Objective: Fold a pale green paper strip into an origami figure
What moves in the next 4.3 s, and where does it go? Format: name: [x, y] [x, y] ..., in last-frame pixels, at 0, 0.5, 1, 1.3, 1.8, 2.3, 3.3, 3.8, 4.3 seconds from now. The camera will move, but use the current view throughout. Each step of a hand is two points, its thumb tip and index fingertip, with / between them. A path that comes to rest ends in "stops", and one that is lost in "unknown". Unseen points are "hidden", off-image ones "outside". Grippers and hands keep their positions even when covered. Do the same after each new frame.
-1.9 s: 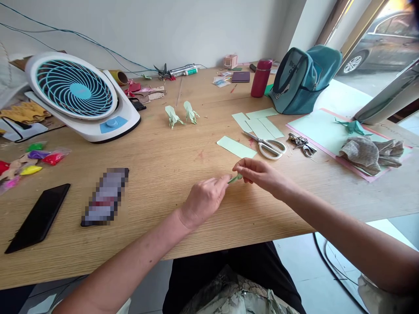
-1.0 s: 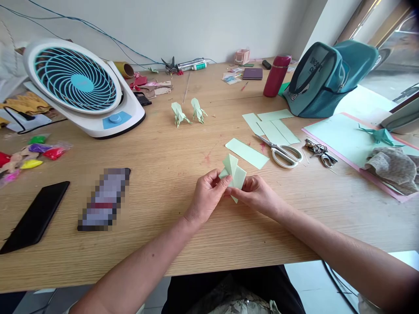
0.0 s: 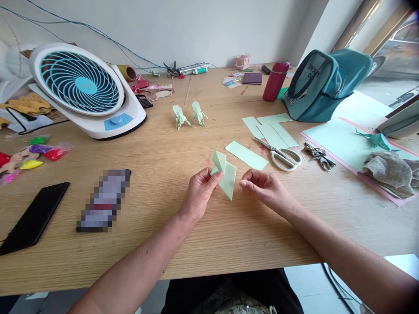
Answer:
pale green folded origami paper: [225, 174] [233, 185] [232, 188] [232, 190] [232, 194] [231, 195] [229, 186] [230, 204] [235, 207]
left hand: [226, 173]/[217, 184] [237, 184]/[231, 186] [236, 184]/[231, 188] [236, 183]/[229, 190] [234, 181]/[228, 190] [230, 179]/[224, 191] [231, 179]/[228, 185] [235, 204]/[233, 194] [239, 205]/[235, 202]
right hand: [238, 182]/[245, 190] [234, 186]/[242, 190] [231, 190]/[241, 195] [229, 193]/[238, 197] [227, 197]/[242, 200] [227, 196]/[237, 202] [235, 185]/[237, 197] [243, 192]/[239, 189] [244, 204]/[238, 200]

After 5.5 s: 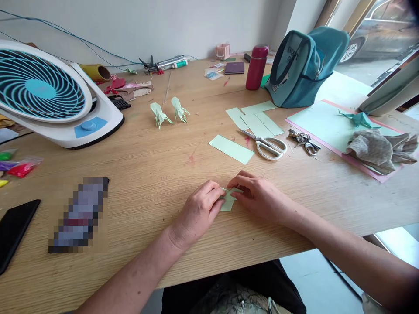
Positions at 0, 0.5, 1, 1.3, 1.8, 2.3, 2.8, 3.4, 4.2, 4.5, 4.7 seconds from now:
left hand: [221, 200]/[228, 199] [229, 199]/[226, 197] [226, 200]/[227, 200] [223, 202]/[224, 203] [220, 202]/[225, 205] [220, 208]/[227, 207] [221, 213]/[230, 205] [221, 215]/[233, 204] [234, 222]/[238, 202] [221, 215]/[231, 207] [220, 206]/[229, 207]
right hand: [236, 193]/[230, 193] [233, 195]/[231, 193] [235, 196]/[234, 195] [237, 195]/[238, 195] [242, 194]/[237, 200] [249, 202]/[239, 203] [258, 207]/[243, 207] [248, 216]/[237, 205] [254, 209]/[243, 203] [246, 206]/[238, 203] [243, 205]/[238, 204]

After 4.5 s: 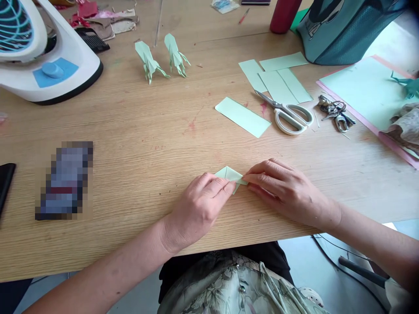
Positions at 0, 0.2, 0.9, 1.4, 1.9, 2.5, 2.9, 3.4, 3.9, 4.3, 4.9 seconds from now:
left hand: [224, 193]/[236, 186] [224, 184]/[233, 185] [229, 179]/[230, 185] [227, 177]/[228, 185] [226, 177]/[228, 184] [227, 177]/[228, 184] [229, 174]/[230, 182] [228, 176]/[229, 183] [228, 175]/[228, 182] [227, 175]/[228, 181] [224, 175]/[226, 181]
right hand: [254, 185]/[245, 182] [250, 184]/[244, 183] [247, 181]/[247, 185] [246, 177]/[248, 182] [247, 176]/[248, 179] [250, 176]/[244, 179] [257, 194]/[242, 187] [254, 193]/[240, 180] [251, 190]/[241, 180] [253, 192]/[239, 180] [250, 193]/[238, 185]

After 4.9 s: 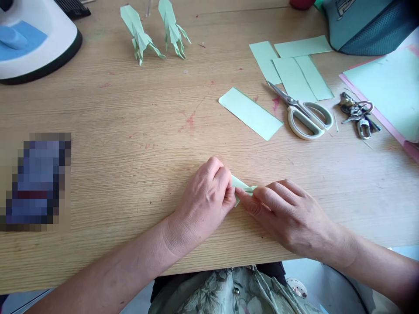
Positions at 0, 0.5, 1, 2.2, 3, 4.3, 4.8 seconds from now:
pale green folded origami paper: [239, 186] [238, 189] [236, 191] [241, 192] [232, 177] [211, 157] [203, 165]
left hand: [226, 184]/[228, 191] [227, 183]/[228, 190] [218, 185]/[230, 188] [236, 189]/[236, 193] [222, 177]/[220, 186] [197, 165]/[196, 173] [201, 172]/[194, 173]
right hand: [255, 208]/[241, 197] [257, 207]/[248, 191] [268, 209]/[254, 192] [246, 185]/[253, 192] [224, 198]/[226, 188] [203, 171]/[201, 166] [211, 175]/[188, 170]

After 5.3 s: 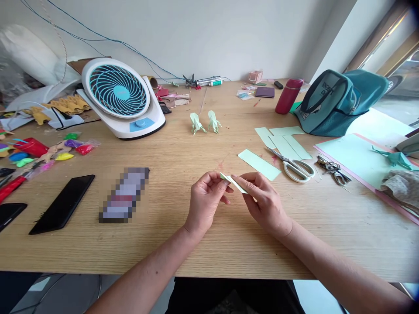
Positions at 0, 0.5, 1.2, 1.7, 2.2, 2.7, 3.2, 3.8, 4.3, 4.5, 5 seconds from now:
pale green folded origami paper: [234, 182] [235, 183] [240, 189] [240, 190] [236, 188] [238, 193] [240, 194] [239, 193] [240, 193] stops
left hand: [232, 179]/[227, 180] [232, 182]/[227, 182] [235, 184]/[231, 180] [239, 188]/[231, 193] [235, 186]/[228, 193] [236, 186]/[228, 194] [239, 190]/[229, 197] [241, 191]/[233, 195] [241, 192]/[233, 196] [240, 189]/[232, 198] [236, 186]/[236, 188]
right hand: [245, 190]/[230, 176] [243, 192]/[229, 178] [237, 191]/[240, 206] [234, 193]/[243, 201] [240, 189]/[241, 182] [235, 196]/[241, 202] [236, 194]/[239, 199] [234, 197]/[244, 201] [235, 196]/[244, 201] [237, 195]/[246, 201] [240, 194]/[247, 200]

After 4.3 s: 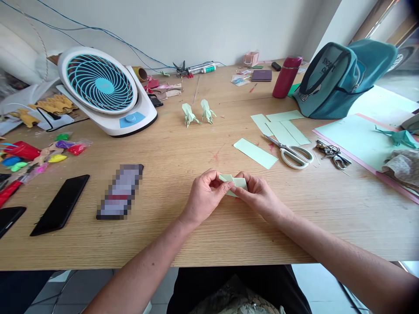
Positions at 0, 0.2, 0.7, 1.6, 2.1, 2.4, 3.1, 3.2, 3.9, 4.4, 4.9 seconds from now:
pale green folded origami paper: [234, 184] [234, 183] [235, 182] [244, 191] [253, 209] [251, 211] [246, 210] [246, 210] [244, 211] stops
left hand: [235, 182]/[227, 188] [232, 180]/[226, 189] [228, 177]/[229, 179] [232, 189]/[233, 193] [240, 205]/[242, 208] [241, 205]/[243, 207] [236, 207]/[238, 215] [236, 208]/[238, 215] [235, 206]/[237, 213] [230, 207]/[233, 213] [231, 207]/[233, 212]
right hand: [228, 187]/[238, 192] [229, 186]/[240, 192] [233, 185]/[242, 191] [241, 196]/[250, 200] [254, 214]/[250, 205] [257, 212]/[250, 203] [252, 210]/[253, 218] [252, 210]/[253, 218] [247, 210]/[249, 216] stops

